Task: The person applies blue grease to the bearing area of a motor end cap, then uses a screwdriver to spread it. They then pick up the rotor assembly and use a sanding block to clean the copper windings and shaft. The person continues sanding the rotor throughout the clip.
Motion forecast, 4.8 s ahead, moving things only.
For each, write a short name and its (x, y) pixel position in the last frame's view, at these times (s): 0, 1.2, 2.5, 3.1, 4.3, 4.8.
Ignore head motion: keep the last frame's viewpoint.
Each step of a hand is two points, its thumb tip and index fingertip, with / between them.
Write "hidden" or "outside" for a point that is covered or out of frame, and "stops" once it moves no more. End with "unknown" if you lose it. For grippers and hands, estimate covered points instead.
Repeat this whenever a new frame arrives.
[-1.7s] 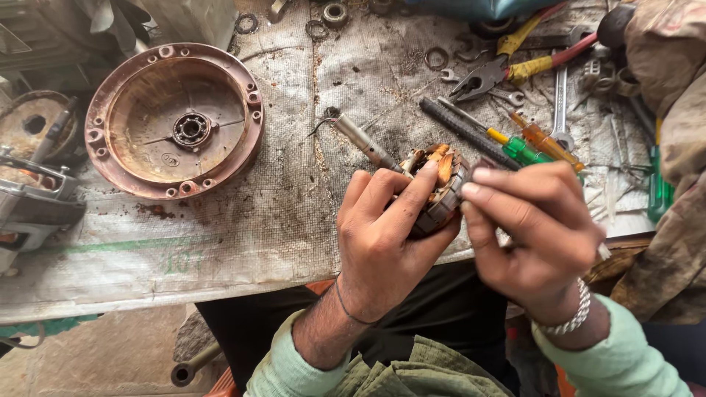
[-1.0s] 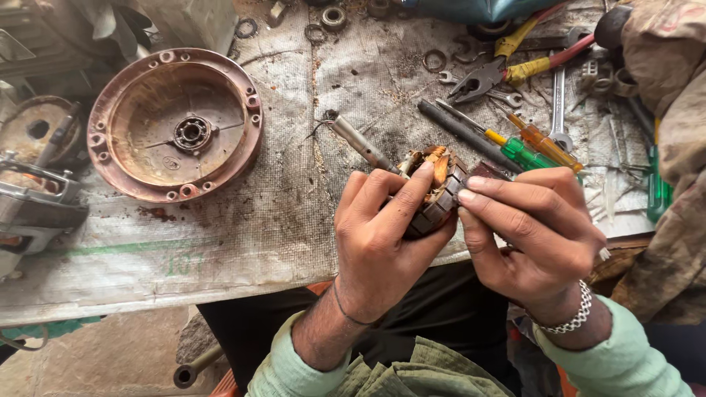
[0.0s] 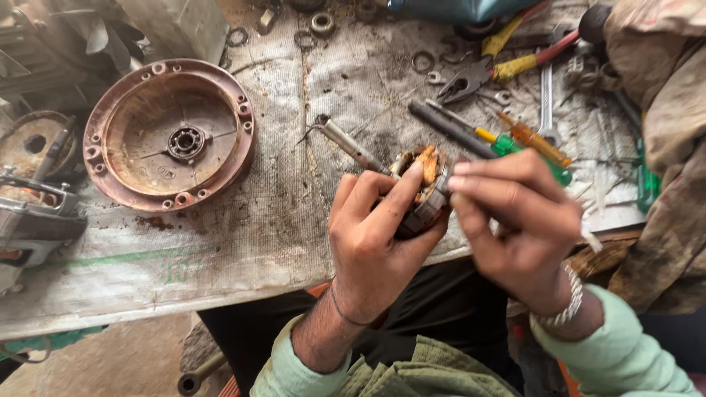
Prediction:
rotor assembly with copper windings and shaft: (415, 187) (408, 198) stops
small dark sanding block: (460, 168) (452, 187) (450, 185) (452, 176) stops

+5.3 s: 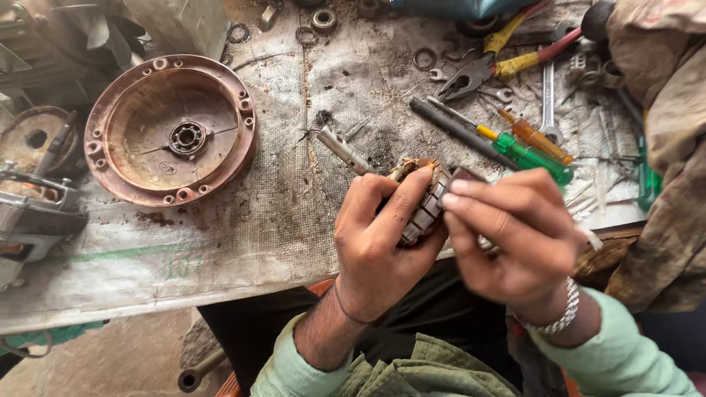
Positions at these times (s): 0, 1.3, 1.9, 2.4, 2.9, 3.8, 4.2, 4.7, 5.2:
rotor assembly with copper windings and shaft: (414, 196) (393, 202) (419, 197) (420, 199) (417, 198) (421, 192) (416, 199) stops
small dark sanding block: (464, 179) (462, 178) (452, 212) (445, 205) (457, 175) (459, 169) (455, 175) (454, 181) (444, 193)
left hand: (431, 221)/(423, 168) (430, 206)/(394, 161) (434, 223)/(423, 163) (443, 217)/(424, 164) (447, 212)/(424, 162) (452, 211)/(428, 162) (454, 214)/(428, 178) (447, 219)/(421, 175) (443, 224)/(425, 188)
right hand: (446, 220)/(447, 209) (470, 193)/(472, 175) (444, 229)/(447, 220) (447, 204)/(450, 193) (465, 189)/(464, 177) (467, 177)/(469, 164) (464, 191)/(466, 178) (454, 213)/(455, 196) (449, 214)/(449, 200)

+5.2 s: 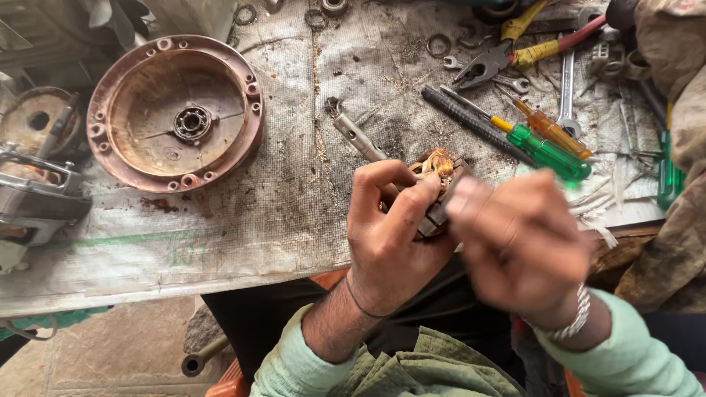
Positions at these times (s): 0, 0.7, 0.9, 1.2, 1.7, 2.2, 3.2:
small dark sanding block: (456, 186) (453, 213) (445, 214) (449, 209) (463, 192) (462, 186) (470, 184)
right hand: (460, 208)/(460, 194) (460, 224)/(457, 212) (449, 218)/(449, 206) (459, 216)/(457, 209) (458, 209)/(461, 197) (459, 210)/(458, 197) (459, 224)/(456, 218)

